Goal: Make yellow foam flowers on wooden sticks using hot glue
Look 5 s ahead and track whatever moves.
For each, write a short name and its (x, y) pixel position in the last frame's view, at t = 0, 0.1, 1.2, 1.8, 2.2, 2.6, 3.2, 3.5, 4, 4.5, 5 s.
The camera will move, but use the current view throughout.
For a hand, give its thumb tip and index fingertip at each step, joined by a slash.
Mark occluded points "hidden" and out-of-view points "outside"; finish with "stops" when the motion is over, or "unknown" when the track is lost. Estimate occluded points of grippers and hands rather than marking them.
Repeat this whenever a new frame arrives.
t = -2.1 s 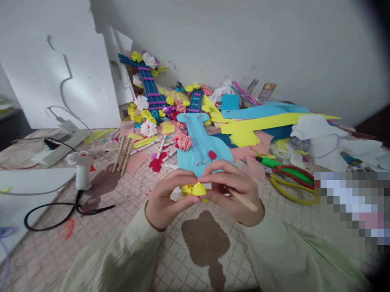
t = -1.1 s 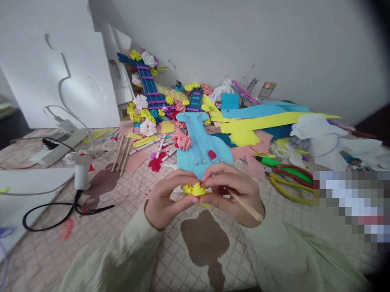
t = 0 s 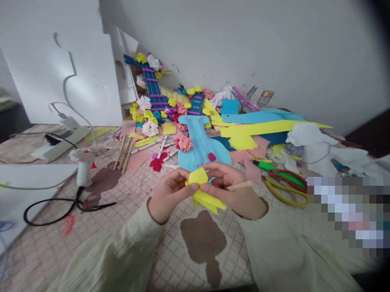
yellow foam flower: (202, 188) (199, 182) (192, 171) (189, 174) (189, 175) (191, 178) (188, 183) stops
wooden stick: (236, 187) (231, 177) (200, 158) (197, 161) (196, 162) (195, 170) (194, 166) stops
left hand: (198, 186)/(192, 183) (196, 182)/(189, 180) (190, 176)/(186, 174) (191, 177)/(191, 178) (188, 175)/(188, 177) (190, 177)/(193, 172) (187, 172)/(189, 175) (186, 171)/(190, 173) (186, 168)/(188, 175) stops
right hand: (202, 187)/(200, 171) (199, 182)/(196, 169) (192, 174)/(195, 171) (188, 177)/(191, 173) (195, 160)/(193, 154) (195, 171)/(197, 173) (191, 167)/(186, 164) (192, 168)/(184, 167) (193, 169)/(184, 170) stops

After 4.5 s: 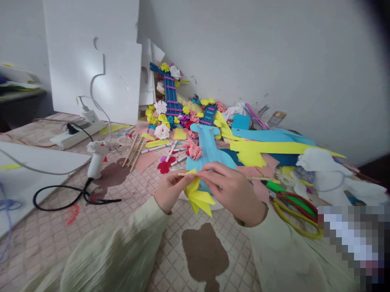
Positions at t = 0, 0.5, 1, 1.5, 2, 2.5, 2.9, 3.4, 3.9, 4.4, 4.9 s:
wooden stick: (206, 175) (208, 176) (208, 176) (205, 177) (206, 176) (204, 174) (204, 176) (204, 178) (211, 182) (211, 185) (210, 186)
left hand: (196, 175)/(199, 181) (197, 175)/(199, 182) (196, 180)/(201, 184) (197, 181)/(202, 181) (195, 178)/(200, 181) (195, 176)/(200, 180) (196, 177)/(201, 181) (195, 181)/(202, 184) (199, 182)/(202, 190) (205, 192)/(205, 194) (205, 194)/(204, 196)
right hand: (207, 178)/(196, 177) (206, 177)/(197, 179) (201, 178)/(202, 180) (202, 179)/(204, 181) (203, 178)/(197, 172) (205, 178)/(195, 177) (205, 179)/(197, 178) (201, 178)/(202, 182) (202, 180)/(203, 182) (205, 183)/(206, 183) (206, 186)/(207, 182)

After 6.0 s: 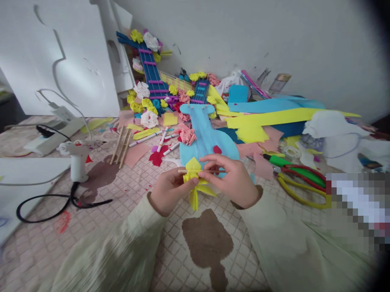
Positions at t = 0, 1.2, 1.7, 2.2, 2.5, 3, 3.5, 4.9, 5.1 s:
white hot glue gun: (77, 157) (77, 157) (77, 157) (77, 157) (77, 157) (77, 157) (77, 157) (81, 235) (156, 243)
left hand: (200, 181)/(199, 176) (196, 177)/(196, 175) (194, 175)/(195, 174) (195, 178)/(195, 171) (193, 172)/(195, 173) (192, 172)/(193, 174) (180, 165)/(179, 157) (111, 234)/(112, 215) (125, 248)/(149, 225)
right hand: (200, 174)/(200, 163) (202, 172)/(202, 162) (200, 176)/(201, 162) (201, 174)/(214, 167) (202, 172)/(202, 171) (203, 173)/(196, 172) (205, 170)/(201, 171) (200, 175)/(198, 177) (199, 178)/(197, 179)

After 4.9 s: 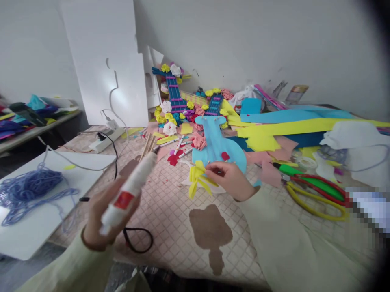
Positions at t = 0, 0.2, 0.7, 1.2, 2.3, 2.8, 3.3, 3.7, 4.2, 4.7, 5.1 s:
white hot glue gun: (128, 195) (170, 213) (181, 211) (181, 211) (178, 207) (182, 210) (182, 208) (179, 206) (115, 157) (116, 154) (119, 156)
left hand: (142, 199)/(144, 187) (150, 211)/(165, 199) (155, 215)/(173, 202) (158, 214)/(174, 204) (162, 209)/(170, 207) (163, 210)/(172, 209) (162, 211)/(173, 210) (165, 207)/(170, 207) (130, 165)/(129, 163) (128, 160)/(123, 163) (144, 180)/(144, 167)

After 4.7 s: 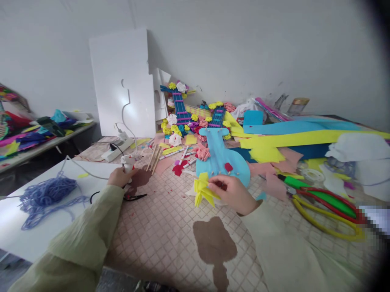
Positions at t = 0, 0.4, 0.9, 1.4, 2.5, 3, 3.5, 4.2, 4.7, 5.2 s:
yellow foam flower: (203, 189) (202, 189) (204, 187) (200, 190) (200, 185) (200, 185) (200, 185) (197, 186) (194, 183) (194, 182)
left hand: (136, 169)/(131, 172) (151, 189)/(151, 177) (207, 191)/(203, 184) (201, 191)/(201, 187) (201, 190)/(201, 184) (202, 192)/(202, 187) (202, 191)/(202, 186) (198, 184)/(199, 184) (193, 181)/(192, 180) (192, 181)/(191, 178)

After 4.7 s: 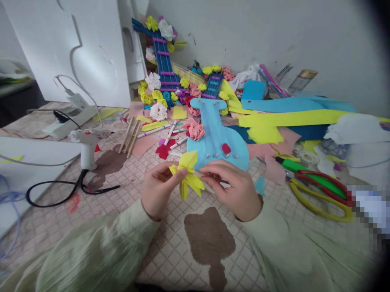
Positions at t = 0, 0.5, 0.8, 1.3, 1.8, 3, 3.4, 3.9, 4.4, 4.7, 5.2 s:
yellow foam flower: (187, 173) (187, 171) (187, 172) (187, 170) (193, 162) (192, 167) (186, 180) (181, 175) (172, 167) (183, 188) (185, 188)
wooden stick: (203, 173) (204, 172) (205, 174) (206, 172) (210, 168) (209, 170) (207, 177) (210, 175) (219, 167) (213, 173) (202, 176)
left hand: (185, 171)/(184, 168) (185, 170)/(182, 166) (184, 170)/(181, 166) (184, 169)/(183, 164) (180, 165)/(180, 163) (189, 174)/(184, 157) (194, 183)/(192, 178) (191, 176)/(189, 173) (180, 167)/(179, 164) (192, 178)/(188, 156) (189, 181)/(192, 176)
right hand: (207, 176)/(200, 175) (209, 176)/(200, 174) (207, 176)/(203, 175) (210, 173)/(206, 174) (213, 170)/(208, 171) (211, 174)/(208, 175) (208, 180)/(203, 182) (215, 176)/(210, 178) (224, 169)/(221, 172) (222, 174)/(217, 177) (213, 178)/(206, 179)

